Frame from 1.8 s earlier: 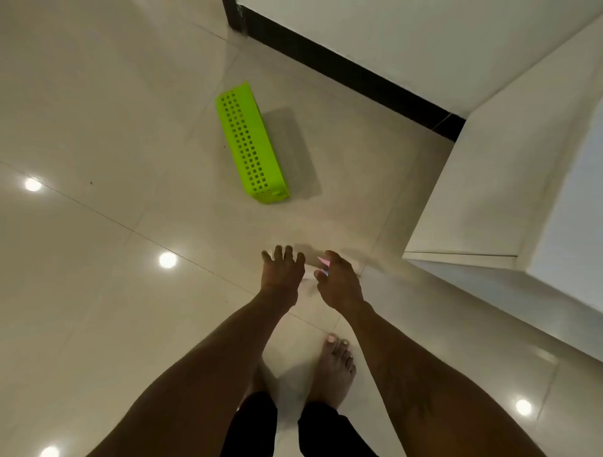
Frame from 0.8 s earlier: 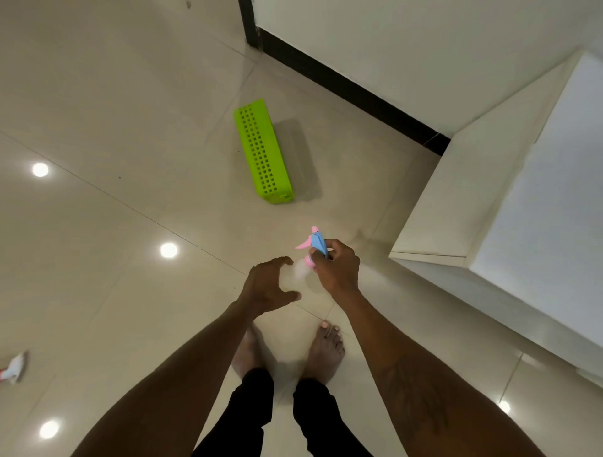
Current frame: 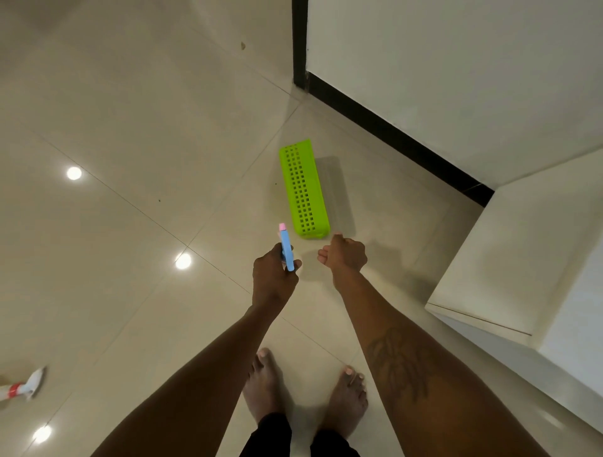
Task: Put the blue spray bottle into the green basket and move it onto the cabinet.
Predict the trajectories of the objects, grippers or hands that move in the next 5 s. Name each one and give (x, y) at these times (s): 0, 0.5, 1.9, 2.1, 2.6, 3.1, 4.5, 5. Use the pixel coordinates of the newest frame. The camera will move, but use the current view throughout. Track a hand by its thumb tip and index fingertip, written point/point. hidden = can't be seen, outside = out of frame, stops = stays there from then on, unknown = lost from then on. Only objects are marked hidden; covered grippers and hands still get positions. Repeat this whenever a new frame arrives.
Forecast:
spray bottle with blue and pink trigger: (287, 258) (282, 250) (367, 218) (381, 205) (404, 197) (426, 196) (437, 180) (435, 183)
green plastic basket: (304, 189) (305, 188) (403, 234) (411, 228) (421, 219) (429, 216) (440, 208) (440, 208)
left hand: (297, 264)/(290, 253) (291, 253)/(285, 246) (374, 225)/(371, 209) (385, 214)/(385, 197) (407, 203)/(405, 190) (433, 202)/(429, 189) (439, 197)/(438, 174) (434, 203)/(432, 174)
right hand: (339, 236)/(329, 247) (328, 224)/(321, 233) (369, 264)/(380, 272) (377, 252)/(385, 260) (385, 239)/(387, 246) (397, 239)/(399, 245) (447, 179)/(451, 169) (445, 181)/(449, 172)

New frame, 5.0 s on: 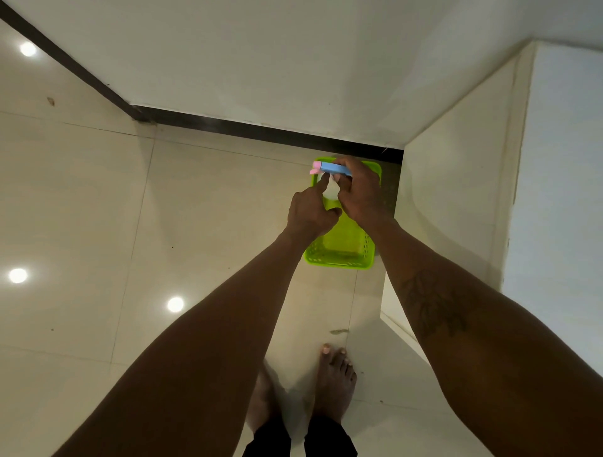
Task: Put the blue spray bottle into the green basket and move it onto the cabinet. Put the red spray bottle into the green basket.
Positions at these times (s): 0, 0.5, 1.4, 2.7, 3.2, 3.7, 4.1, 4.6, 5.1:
spray bottle with blue and pink trigger: (331, 182) (338, 183) (308, 192) outside outside outside outside outside outside
green plastic basket: (343, 217) (343, 217) (315, 230) outside outside outside stops
left hand: (338, 208)/(323, 172) (315, 227)/(300, 216) (270, 268)/(266, 260) outside/(599, 388) outside outside outside outside/(515, 381) outside
right hand: (338, 177)/(339, 163) (355, 204)/(370, 182) (351, 263)/(350, 255) outside outside outside outside outside outside

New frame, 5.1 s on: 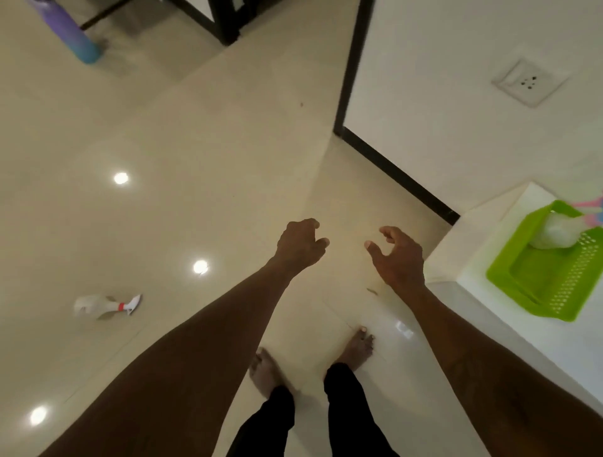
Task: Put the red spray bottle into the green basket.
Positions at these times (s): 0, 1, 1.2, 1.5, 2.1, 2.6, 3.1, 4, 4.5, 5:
white spray bottle with red collar: (106, 305) (106, 305) (106, 305) (106, 305) (106, 305) (103, 303) (23, 297) (28, 282) (251, 287) (454, 289)
left hand: (320, 239)/(310, 224) (99, 321)/(90, 320) (63, 328)/(55, 327) (38, 324)/(29, 326) (87, 323)/(74, 305) (80, 321)/(74, 297) outside outside (227, 325)/(242, 283) (455, 312)/(455, 278)
right hand: (362, 242)/(374, 232) (133, 302)/(139, 283) (96, 307)/(104, 288) (72, 306)/(81, 290) (90, 310)/(100, 296) (98, 310)/(102, 301) (12, 303)/(14, 294) (26, 294)/(18, 270) (264, 319)/(248, 289) (502, 277)/(568, 256)

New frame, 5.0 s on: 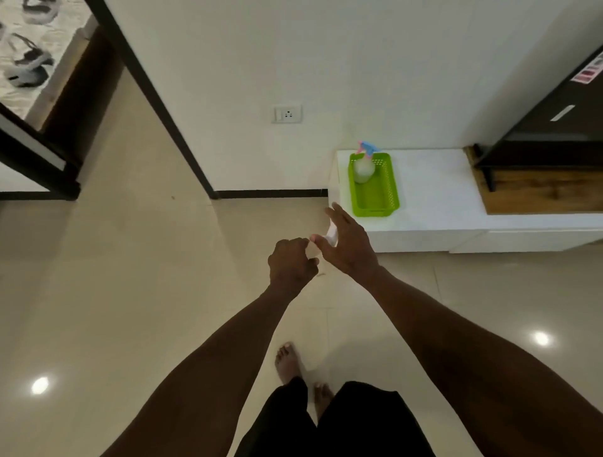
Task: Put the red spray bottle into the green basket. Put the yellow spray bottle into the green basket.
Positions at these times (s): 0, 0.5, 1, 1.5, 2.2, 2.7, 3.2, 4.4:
white spray bottle with red collar: (315, 248) (363, 193) (386, 161) (385, 158) (385, 162) (385, 165) (391, 154) (408, 182)
left hand: (318, 257)/(310, 244) (366, 203)/(353, 198) (384, 171)/(373, 165) (386, 174)/(374, 165) (389, 179)/(376, 172) (388, 183)/(374, 173) (385, 176)/(374, 165) (317, 290)/(287, 285)
right hand: (315, 233)/(330, 207) (360, 184)/(370, 179) (387, 158)/(389, 152) (387, 159)/(385, 153) (386, 166)/(383, 162) (384, 167)/(384, 163) (393, 164)/(393, 153) (330, 265)/(313, 252)

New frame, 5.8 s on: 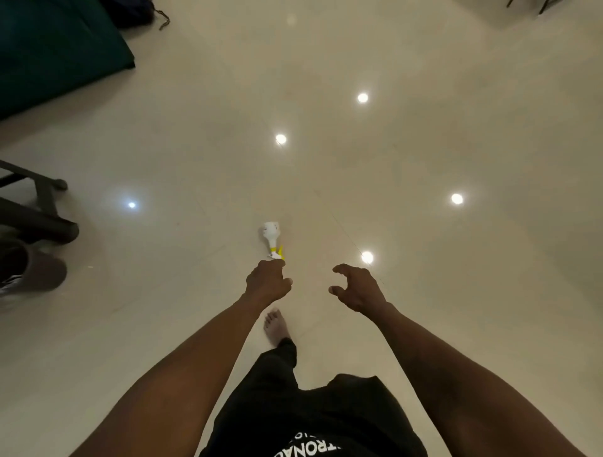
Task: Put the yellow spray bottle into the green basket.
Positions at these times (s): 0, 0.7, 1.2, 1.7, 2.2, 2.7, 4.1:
white spray bottle with yellow trigger: (272, 238) (272, 238) (272, 238) (275, 237) (267, 226) (276, 196) (434, 341)
left hand: (288, 277)/(280, 260) (266, 229)/(258, 227) (277, 241)/(268, 244) (282, 239)/(275, 243) (277, 223)/(275, 228) (287, 192)/(289, 201) (403, 353)/(437, 331)
right hand: (326, 286)/(331, 269) (277, 226)/(280, 218) (279, 246)/(280, 240) (284, 245)/(285, 240) (280, 228)/(288, 222) (291, 199)/(293, 202) (461, 359)/(462, 376)

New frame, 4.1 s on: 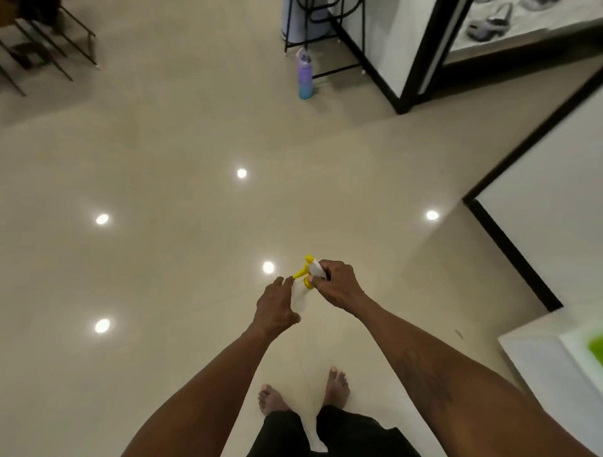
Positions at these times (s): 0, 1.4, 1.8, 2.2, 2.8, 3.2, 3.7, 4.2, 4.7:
white spray bottle with yellow trigger: (301, 288) (592, 299) outside outside outside outside outside stops
left hand: (303, 321)/(294, 281) (548, 324)/(559, 294) outside outside outside outside outside outside outside
right hand: (312, 279)/(324, 284) outside outside outside outside outside outside outside outside

